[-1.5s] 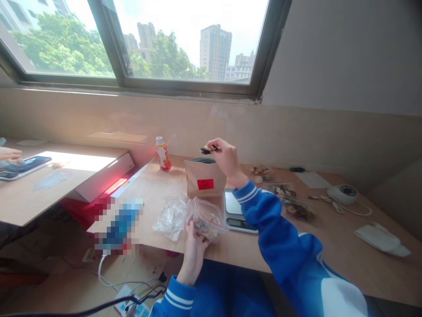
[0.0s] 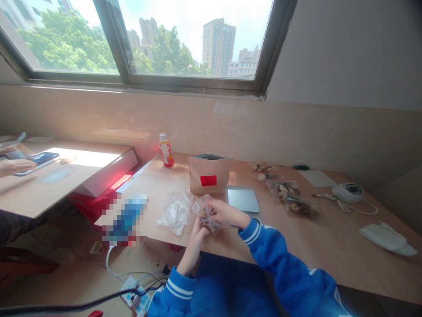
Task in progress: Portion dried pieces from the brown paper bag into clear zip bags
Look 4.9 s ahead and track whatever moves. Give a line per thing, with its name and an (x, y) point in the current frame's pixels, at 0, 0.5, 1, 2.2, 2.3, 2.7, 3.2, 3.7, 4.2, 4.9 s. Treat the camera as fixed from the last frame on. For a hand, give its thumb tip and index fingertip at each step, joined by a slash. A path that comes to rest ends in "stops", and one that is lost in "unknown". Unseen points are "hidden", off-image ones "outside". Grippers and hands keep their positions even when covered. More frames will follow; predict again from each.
clear zip bag: (206, 214) (209, 212) (208, 212) (199, 213) (199, 213) (204, 210) (202, 210) (197, 202) (201, 211) (197, 211)
round brown dried piece: hidden hidden hidden (206, 209) (208, 207) (218, 149) hidden hidden hidden hidden
bunch of brown dried pieces: hidden hidden hidden hidden hidden hidden hidden hidden (207, 213) (214, 208)
left hand: (209, 228)/(205, 211) (148, 221)/(151, 213) (128, 205)/(128, 199) (206, 219)/(199, 211) (204, 218)/(198, 212) (200, 218)/(193, 213) (199, 219)/(183, 214) (199, 218)/(189, 204) (202, 215)/(203, 215) (196, 216)/(195, 207)
right hand: (208, 221)/(203, 216) (211, 218)/(208, 214) (210, 217)/(207, 213) (205, 215)/(199, 208) (206, 214)/(202, 206) (215, 159)/(215, 147) (216, 166)/(206, 161) (205, 213)/(197, 206) (204, 220)/(199, 205) (205, 211)/(202, 205)

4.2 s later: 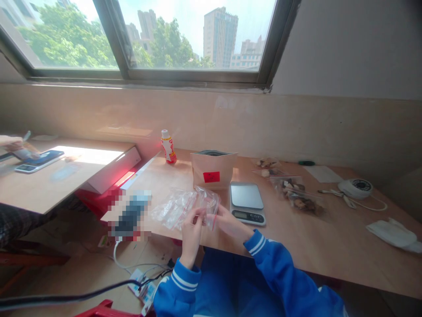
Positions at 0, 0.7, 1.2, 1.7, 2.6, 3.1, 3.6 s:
clear zip bag: (205, 207) (201, 207) (183, 207) (170, 203) (182, 208) (178, 209) (178, 209)
bunch of brown dried pieces: (211, 210) (218, 204) (217, 194) (226, 132) (214, 147) hidden hidden
left hand: (205, 211)/(207, 211) (199, 212)/(199, 203) (181, 210)/(177, 199) (164, 208)/(151, 195) (182, 211)/(176, 199) (117, 209)/(116, 205) (130, 209)/(126, 210)
right hand: (208, 216)/(203, 202) (209, 207)/(205, 201) (215, 193)/(213, 191) (212, 132)/(215, 131) (205, 150)/(208, 141) (216, 155)/(211, 155) (275, 190)/(264, 190)

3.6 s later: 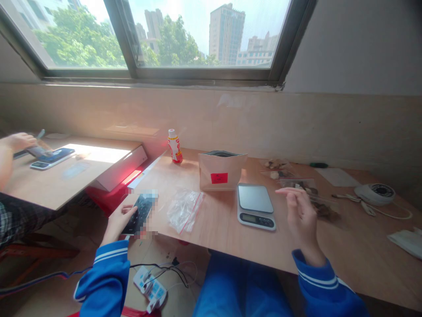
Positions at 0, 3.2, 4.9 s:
clear zip bag: (324, 210) (321, 219) (229, 227)
left hand: (138, 208)/(134, 209) (251, 259)/(260, 269) unknown
right hand: (290, 195)/(278, 194) (318, 210)/(317, 214) (238, 225)/(230, 223)

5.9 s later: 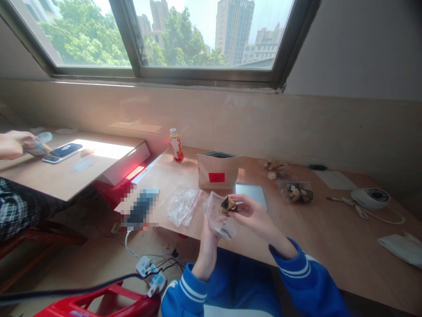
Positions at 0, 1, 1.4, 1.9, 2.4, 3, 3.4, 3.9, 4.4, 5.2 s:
clear zip bag: (219, 216) (215, 213) (215, 212) (215, 209) (216, 201) (215, 195) (187, 202) stops
bunch of dark and tan dried pieces: (228, 206) (216, 156) hidden hidden hidden hidden hidden hidden hidden hidden
bunch of tan dried pieces: hidden hidden hidden hidden (221, 200) (225, 195) (226, 145) hidden hidden hidden
right hand: (229, 213)/(227, 199) (220, 160)/(212, 151) (219, 161)/(214, 150) (218, 179)/(212, 180) (221, 208)/(219, 202) (224, 201)/(223, 192) (223, 152)/(222, 142) (226, 161)/(213, 158) (241, 159)/(231, 156) (263, 168)/(253, 165)

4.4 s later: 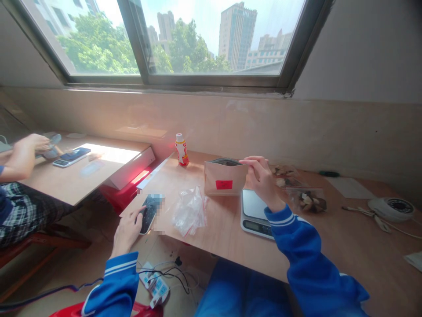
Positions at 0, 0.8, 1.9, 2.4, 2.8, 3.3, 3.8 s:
clear zip bag: (308, 201) (308, 201) (308, 201) (308, 201) (308, 201) (311, 202) (319, 208)
left hand: (140, 213)/(144, 207) (144, 217)/(151, 210) (135, 224)/(142, 218) (159, 220)/(164, 214) (187, 225)/(192, 213) (187, 222)/(190, 213) (184, 219)/(190, 212)
right hand: (251, 166)/(240, 163) (274, 175)/(263, 173) (273, 179)/(263, 177) (286, 182)/(280, 178) unknown

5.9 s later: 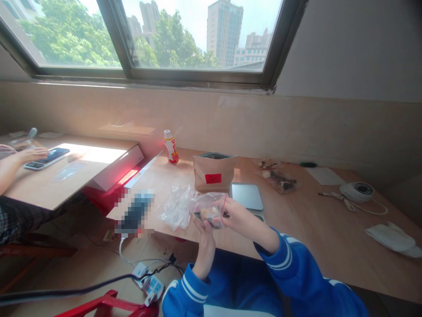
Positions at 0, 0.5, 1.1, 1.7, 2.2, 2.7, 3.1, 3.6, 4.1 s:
clear zip bag: (210, 211) (209, 211) (208, 212) (207, 210) (207, 211) (207, 212) (206, 206) (202, 206) (211, 208)
bunch of white and dark dried pieces: (211, 212) (217, 202) (215, 153) (212, 155) (213, 156) (211, 157) hidden hidden hidden
left hand: (204, 218)/(192, 211) (197, 212)/(204, 205) (196, 214)/(201, 207) (193, 212)/(201, 205) (192, 211)/(203, 203) (191, 212)/(203, 205) (192, 205)/(197, 193) (206, 210)/(203, 205) (123, 205)/(122, 205)
right hand: (212, 219)/(210, 211) (219, 199)/(216, 193) (214, 154)/(211, 150) (217, 158)/(213, 161) (215, 155)/(215, 162) (214, 157)/(213, 158) (209, 197)/(204, 198) (207, 210)/(198, 201) (215, 209)/(208, 202)

